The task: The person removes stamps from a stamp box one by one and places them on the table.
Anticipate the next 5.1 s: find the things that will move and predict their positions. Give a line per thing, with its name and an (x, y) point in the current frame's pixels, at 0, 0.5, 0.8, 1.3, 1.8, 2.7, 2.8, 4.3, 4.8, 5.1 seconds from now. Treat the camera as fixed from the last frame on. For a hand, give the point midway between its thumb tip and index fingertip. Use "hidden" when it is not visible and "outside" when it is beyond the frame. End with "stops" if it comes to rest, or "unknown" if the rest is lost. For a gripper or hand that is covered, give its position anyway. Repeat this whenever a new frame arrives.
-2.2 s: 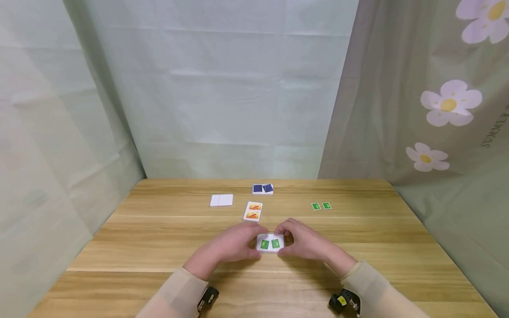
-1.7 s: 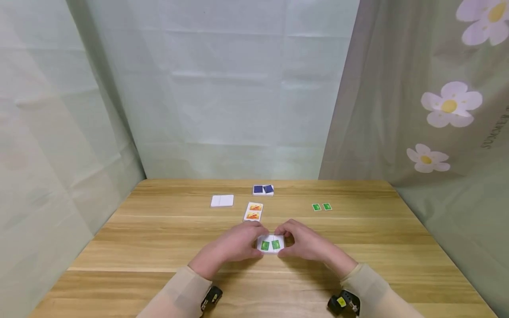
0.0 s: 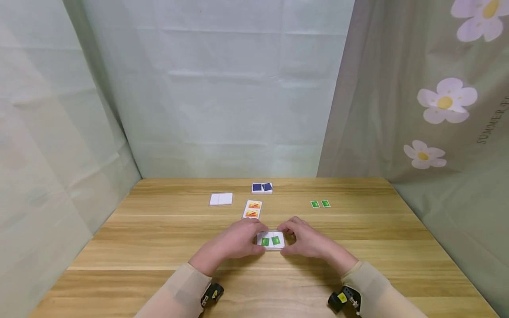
clear plastic box lid: (270, 239) (271, 239) (271, 239) (271, 240) (271, 240) (271, 240) (271, 239) (272, 238) (261, 230) (251, 229)
left hand: (258, 243) (258, 243) (258, 243) (259, 245) (259, 245) (260, 244) (259, 244) (260, 242) (249, 232) (239, 229)

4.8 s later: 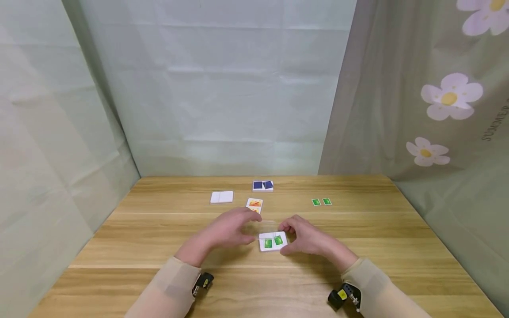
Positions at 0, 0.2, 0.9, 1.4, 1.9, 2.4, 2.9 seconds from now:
clear plastic box lid: (261, 229) (251, 227) (238, 226) (236, 228) (236, 229) (238, 229) hidden
left hand: (249, 230) (239, 227) (225, 226) (223, 230) (223, 231) (238, 227) (254, 234)

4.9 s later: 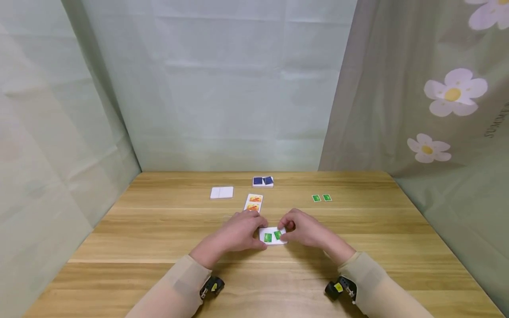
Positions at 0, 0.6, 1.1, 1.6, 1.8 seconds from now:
green postage stamp: (278, 235) (279, 235) (280, 232) (294, 221) (307, 214)
right hand: (272, 235) (274, 233) (274, 229) (289, 218) (301, 212)

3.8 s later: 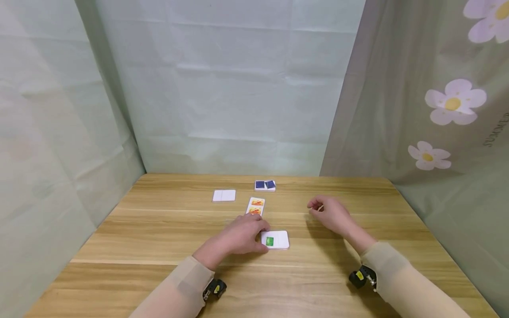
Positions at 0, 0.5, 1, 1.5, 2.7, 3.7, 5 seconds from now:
green postage stamp: (270, 241) (270, 241) (270, 241) (269, 241) (274, 233) (297, 222) (332, 215)
right hand: (301, 210) (276, 228) (266, 238) (263, 242) (269, 232) (290, 220) (324, 212)

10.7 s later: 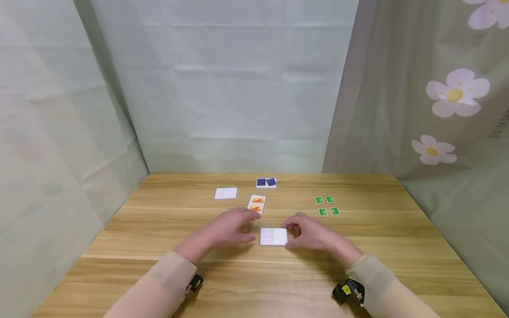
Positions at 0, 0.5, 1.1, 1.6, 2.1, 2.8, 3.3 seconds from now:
stamp box base with white insert: (274, 237) (274, 237) (274, 238) (274, 238) (273, 237) (266, 237) (253, 235)
clear plastic box lid: (261, 229) (272, 231) (274, 234) (274, 235) (273, 236) (266, 235) (253, 233)
left hand: (250, 228) (259, 234) (263, 237) (263, 238) (263, 239) (256, 238) (242, 237)
right hand: (276, 240) (276, 241) (276, 240) (277, 240) (276, 240) (275, 237) (272, 224)

